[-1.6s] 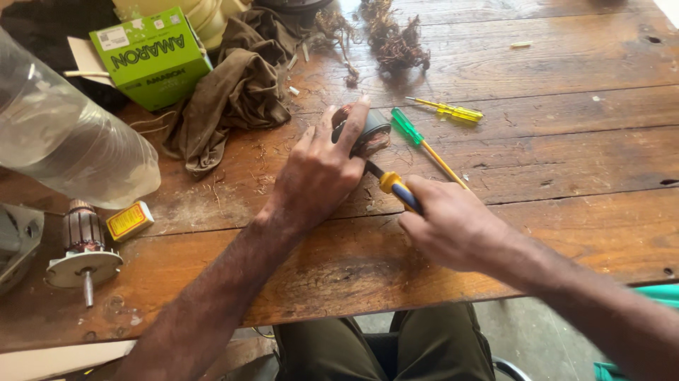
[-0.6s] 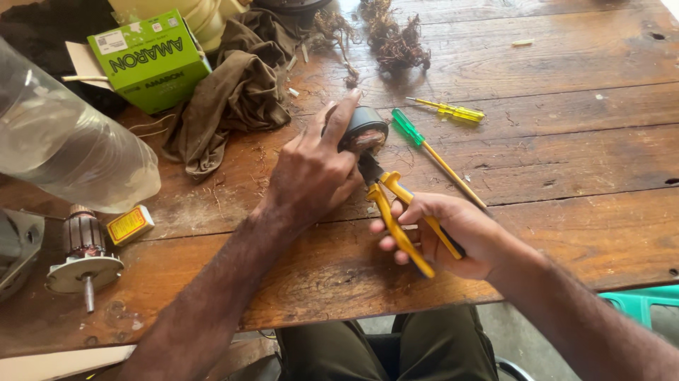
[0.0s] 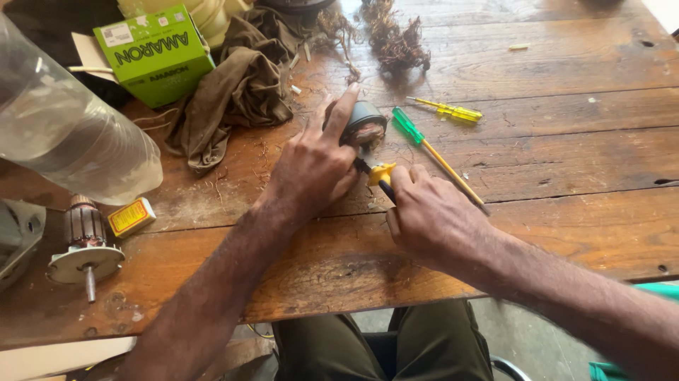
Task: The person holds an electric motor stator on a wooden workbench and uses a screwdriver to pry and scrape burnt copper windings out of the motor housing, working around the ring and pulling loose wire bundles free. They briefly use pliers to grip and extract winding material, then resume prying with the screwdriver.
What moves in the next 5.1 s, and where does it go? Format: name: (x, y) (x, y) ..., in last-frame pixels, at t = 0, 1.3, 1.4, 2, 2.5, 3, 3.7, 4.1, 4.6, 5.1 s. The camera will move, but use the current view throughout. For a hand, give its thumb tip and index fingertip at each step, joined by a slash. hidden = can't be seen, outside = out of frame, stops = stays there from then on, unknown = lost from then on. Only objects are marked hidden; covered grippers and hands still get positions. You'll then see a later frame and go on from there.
dark motor stator with copper windings: (360, 126) (361, 130) (363, 130) (364, 131) (363, 132) (361, 138) (364, 140) (364, 132) (373, 141) (369, 140)
yellow-handled pliers: (382, 176) (480, 167) stops
left hand: (352, 160)/(337, 151) (353, 150)/(336, 154) (354, 153)/(338, 154) (358, 162)/(340, 151) (347, 155)/(337, 155) (342, 159)/(333, 159) (361, 191)/(348, 151) (365, 191)/(350, 149) (366, 180)/(344, 164) (370, 190)/(342, 162)
right hand: (393, 202)/(400, 190) (387, 172)/(405, 103) (360, 150)/(372, 85) (350, 130)/(362, 107) (351, 140)/(360, 107) (358, 154)/(356, 94) (347, 150)/(363, 100) (352, 138)/(365, 100) (405, 145)/(398, 114) (385, 164)/(405, 122)

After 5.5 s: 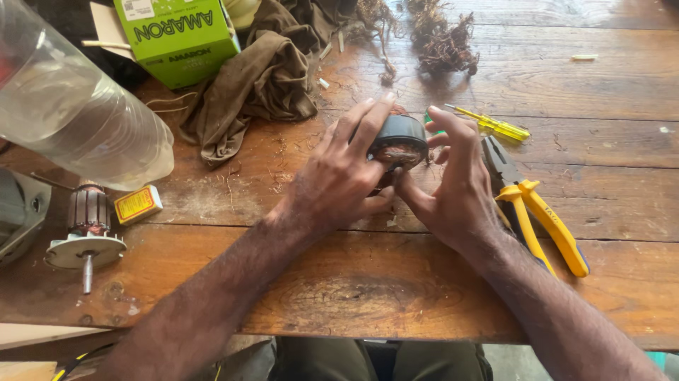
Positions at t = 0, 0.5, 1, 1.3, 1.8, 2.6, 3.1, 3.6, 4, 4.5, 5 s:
dark motor stator with copper windings: (399, 142) (393, 142) (390, 141) (388, 141) (374, 135) (374, 147) (403, 143) (402, 143) stops
green-handled screwdriver: (432, 126) (432, 126) (432, 126) (432, 126) (432, 126) (455, 153) (565, 133) (495, 188) (478, 213) (489, 192) (510, 128)
left hand: (395, 186)/(371, 154) (396, 186)/(370, 153) (390, 161)/(368, 156) (371, 151)/(365, 149) (359, 150)/(346, 137) (371, 197)/(367, 170) (396, 196)/(387, 171) (392, 195)/(386, 169) (390, 195)/(386, 168) (392, 193)/(387, 168) (394, 191)/(389, 162)
right hand: (401, 173)/(437, 110) (398, 172)/(427, 114) (397, 171)/(425, 113) (395, 163)/(418, 113) (385, 166)/(409, 115) (456, 157)/(461, 152) (578, 133)/(547, 145) (479, 192)/(481, 177) (458, 197)/(458, 189) (467, 181)/(466, 177) (489, 134)/(476, 145)

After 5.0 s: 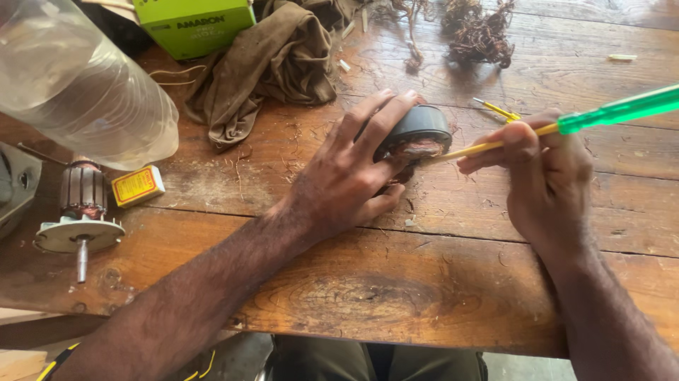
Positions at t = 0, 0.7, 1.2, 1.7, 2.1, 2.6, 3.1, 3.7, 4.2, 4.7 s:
dark motor stator with copper windings: (416, 133) (410, 139) (414, 137) (417, 135) (411, 134) (410, 135) (409, 137) (399, 133) (390, 134) (400, 136)
green-handled screwdriver: (546, 129) (535, 128) (534, 168) (510, 200) (517, 201) (513, 187) (525, 154) (552, 168) (534, 176) (523, 196)
left hand: (407, 186)/(405, 155) (396, 190)/(370, 168) (400, 191)/(379, 166) (406, 188)/(392, 171) (398, 163)/(391, 151) (389, 166)/(389, 143) (389, 179)/(380, 173) (404, 190)/(384, 180) (395, 184)/(382, 192) (401, 164)/(377, 83)
right hand: (519, 133)/(502, 144) (500, 133)/(488, 139) (500, 155)/(491, 160) (471, 178)/(473, 179) (483, 181)/(481, 177) (481, 179)/(472, 170) (503, 151)/(481, 159) (527, 158)/(503, 165) (510, 162)/(491, 163) (491, 183)/(486, 177)

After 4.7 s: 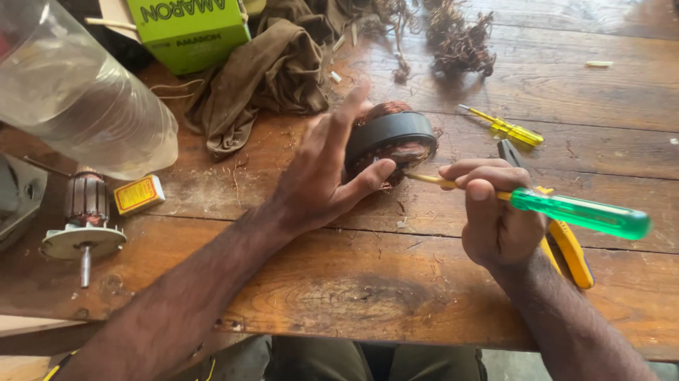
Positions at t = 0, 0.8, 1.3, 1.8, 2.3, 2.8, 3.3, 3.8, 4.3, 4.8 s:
green-handled screwdriver: (507, 196) (458, 228) (374, 258) (477, 199) (511, 163) (460, 211) (530, 134) (525, 140) (532, 126) (532, 127)
left hand: (392, 169)/(367, 93) (391, 180)/(385, 98) (396, 192)/(393, 108) (390, 195)/(390, 109) (387, 192)/(390, 106) (393, 195)/(391, 108) (394, 191)/(390, 109) (383, 188)/(385, 110) (394, 189)/(388, 112) (386, 187)/(384, 111)
right hand: (477, 184)/(474, 179) (417, 215)/(432, 201) (376, 246)/(376, 231) (442, 189)/(440, 187) (470, 157)/(455, 167) (425, 195)/(429, 190) (499, 133)/(481, 148) (489, 136)/(472, 148) (506, 124)/(482, 138) (500, 126)/(479, 140)

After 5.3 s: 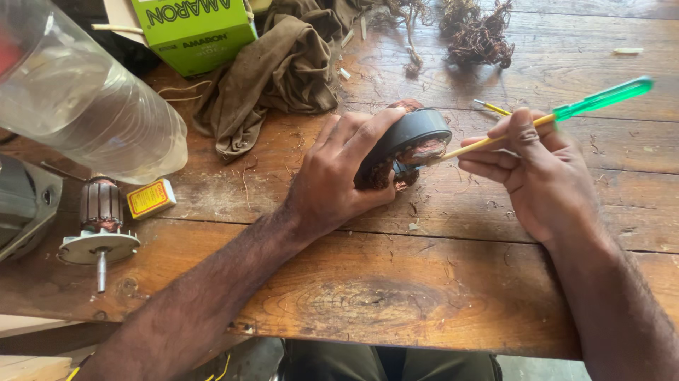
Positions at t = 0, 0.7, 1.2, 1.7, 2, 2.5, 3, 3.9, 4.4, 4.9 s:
green-handled screwdriver: (543, 121) (539, 121) (545, 117) (542, 108) (477, 146) (469, 145) (469, 145) (469, 145) (469, 145) (473, 153)
left hand: (401, 186)/(398, 106) (399, 183)/(396, 107) (402, 188)/(397, 108) (400, 188)/(398, 109) (398, 177)/(396, 107) (391, 189)/(398, 106) (400, 191)/(407, 113) (398, 197)/(406, 119) (391, 189)/(395, 106) (393, 178)/(392, 106)
right hand: (528, 117)/(498, 132) (527, 114)/(498, 133) (530, 115)/(503, 137) (528, 109)/(502, 131) (471, 150)/(498, 112) (412, 174)/(424, 167) (416, 177)/(423, 166) (414, 184)/(418, 169) (413, 177)/(415, 164) (462, 152)/(474, 119)

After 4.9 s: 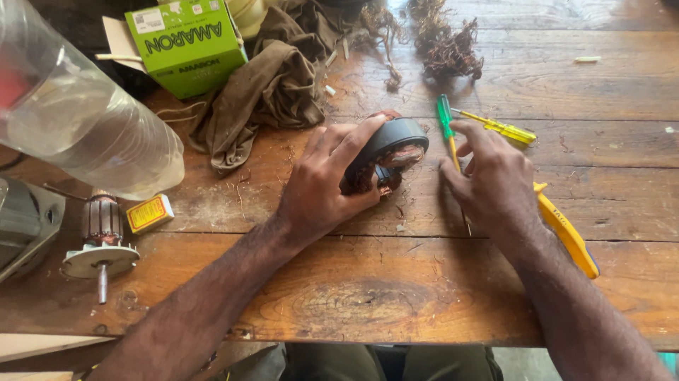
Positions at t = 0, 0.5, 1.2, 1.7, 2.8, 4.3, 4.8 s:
green-handled screwdriver: (455, 159) (480, 137) (514, 140) (498, 171) (504, 136) (484, 144) (489, 138)
left hand: (382, 186)/(376, 118) (382, 185)/(377, 117) (386, 188)/(381, 115) (381, 190)/(382, 116) (373, 178)/(372, 117) (381, 185)/(372, 168) (383, 182)/(369, 168)
right hand: (446, 159)/(455, 128) (479, 135)/(473, 112) (501, 144)/(486, 151) (479, 158)/(478, 156) (478, 129)/(456, 149) (472, 131)/(448, 147) (472, 127)/(446, 141)

